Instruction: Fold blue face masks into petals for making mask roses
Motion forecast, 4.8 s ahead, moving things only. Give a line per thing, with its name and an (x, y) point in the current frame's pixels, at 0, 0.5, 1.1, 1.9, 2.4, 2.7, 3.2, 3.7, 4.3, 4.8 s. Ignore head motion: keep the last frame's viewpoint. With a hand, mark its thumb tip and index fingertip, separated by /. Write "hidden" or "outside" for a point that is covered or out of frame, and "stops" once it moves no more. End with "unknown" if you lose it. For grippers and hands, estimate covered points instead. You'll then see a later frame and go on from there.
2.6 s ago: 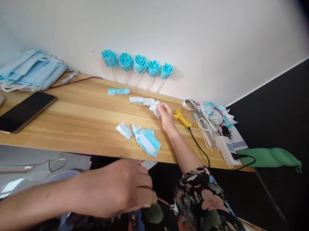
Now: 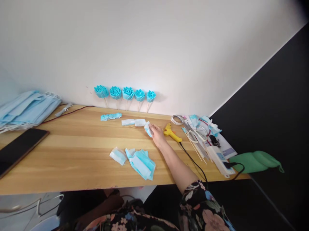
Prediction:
blue and white mask piece: (148, 130) (148, 130) (145, 131) (130, 123) (121, 126) (121, 125) (121, 125) (121, 124) (127, 129) (131, 132)
right hand: (149, 124)/(149, 127) (149, 124)/(148, 127) (146, 126)/(144, 129) (138, 116)/(138, 108) (149, 107)/(153, 95) (144, 106)/(144, 94) (125, 103)/(123, 93) (126, 115)/(124, 117) (131, 127)/(131, 129) (130, 129)/(130, 129)

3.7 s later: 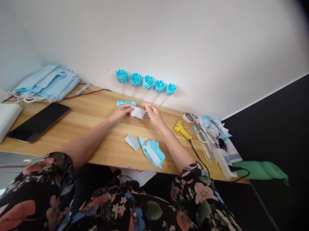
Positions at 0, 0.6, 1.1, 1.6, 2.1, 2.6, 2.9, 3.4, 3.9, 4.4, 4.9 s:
blue and white mask piece: (138, 112) (143, 118) (146, 121) (145, 115) (144, 118) (143, 122) (142, 119) (139, 115) (140, 115) (145, 115) (140, 120)
left hand: (136, 108)/(133, 111) (137, 106)/(140, 115) (143, 121)/(141, 123) (142, 111)/(145, 120) (144, 118)/(145, 116) (146, 119)/(144, 121) (145, 116)/(141, 119) (141, 111)/(139, 114) (140, 111)/(140, 113) (140, 109)/(143, 115) (143, 116)/(141, 118)
right hand: (145, 104)/(141, 105) (148, 117)/(146, 118) (147, 118)/(146, 118) (145, 120)/(143, 119) (154, 114)/(146, 116) (146, 118)/(146, 121) (153, 115)/(146, 116) (147, 118)/(145, 113) (146, 119)/(143, 116) (150, 116)/(151, 116) (147, 118)/(147, 116)

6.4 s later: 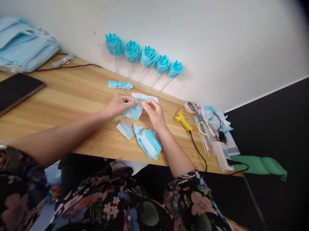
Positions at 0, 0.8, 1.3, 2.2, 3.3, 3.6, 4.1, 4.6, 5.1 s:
blue and white mask piece: (134, 110) (143, 99) (144, 96) (148, 99) (143, 101) (141, 102) (136, 101) (131, 94) (132, 100)
left hand: (141, 103)/(138, 106) (141, 100)/(141, 100) (139, 108)/(143, 93) (136, 95)/(137, 87) (140, 100)/(142, 97) (139, 98)/(138, 105) (136, 100)/(136, 102) (130, 92)/(133, 93) (132, 94)/(136, 95)
right hand: (143, 102)/(142, 107) (145, 101)/(148, 110) (147, 100)/(149, 109) (150, 98)/(150, 107) (147, 100)/(146, 96) (146, 101)/(145, 97) (155, 96)/(152, 92) (183, 120)/(185, 113) (171, 119)/(171, 110)

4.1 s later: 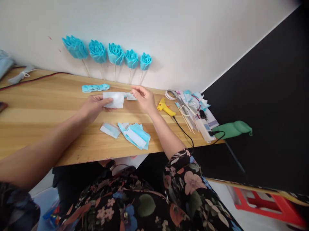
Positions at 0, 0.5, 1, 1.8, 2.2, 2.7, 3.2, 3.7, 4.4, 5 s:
blue and white mask piece: (114, 100) (108, 94) (110, 100) (147, 92) (144, 97) stops
yellow hot glue gun: (164, 107) (163, 105) (159, 109) (164, 107) (164, 107) (164, 107) (164, 107) (164, 107) (175, 95) (173, 98)
left hand: (114, 99)/(115, 101) (107, 92)/(111, 92) (109, 94)/(113, 94) (114, 98)/(118, 99) (119, 106)/(122, 106) (120, 107)/(119, 113) (83, 88)/(71, 72) (86, 93)/(72, 75) (90, 93)/(78, 77) (91, 93)/(81, 78)
right hand: (132, 90)/(129, 88) (166, 108)/(166, 101) (154, 109)/(153, 101) (150, 90)/(151, 84) (145, 91)/(147, 87) (130, 102)/(131, 107) (128, 108)/(134, 114) (139, 105)/(141, 108) (179, 97)/(174, 99) (171, 106)/(172, 102)

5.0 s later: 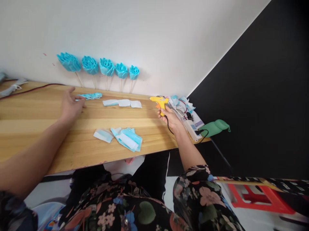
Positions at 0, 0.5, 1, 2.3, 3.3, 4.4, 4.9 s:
yellow hot glue gun: (161, 103) (160, 104) (154, 108) (160, 110) stops
folded white mask piece: (125, 103) (125, 103) (125, 103) (125, 103) (125, 103) (126, 97) (128, 98)
narrow folded mask piece: (111, 103) (111, 103) (111, 103) (111, 103) (112, 101) (105, 96) (105, 96)
right hand: (159, 110)/(160, 106) (160, 110)/(158, 107) (151, 109)/(149, 108) (127, 107)/(130, 114) (127, 108)/(128, 114) (126, 108)/(128, 115) (126, 110)/(128, 116)

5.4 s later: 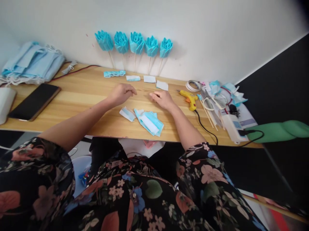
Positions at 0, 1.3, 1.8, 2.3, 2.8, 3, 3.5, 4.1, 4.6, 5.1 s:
blue and white mask piece: (127, 114) (131, 96) (141, 89) (137, 91) (137, 87) (138, 88) (136, 91) (136, 91) stops
left hand: (131, 93)/(135, 95) (134, 96)/(135, 85) (130, 82)/(129, 82) (137, 94)/(134, 96) (131, 86)/(129, 93) (133, 84)/(133, 96) (140, 98)/(133, 103) (139, 99)/(133, 102) (136, 100)/(130, 101) (139, 94)/(129, 101)
right hand: (149, 94)/(152, 102) (133, 94)/(137, 99) (143, 87)/(145, 93) (138, 91)/(141, 96) (142, 87)/(144, 92) (142, 86)/(144, 92) (140, 87)/(141, 93) (141, 87)/(142, 92) (139, 86)/(142, 93) (142, 86)/(143, 93)

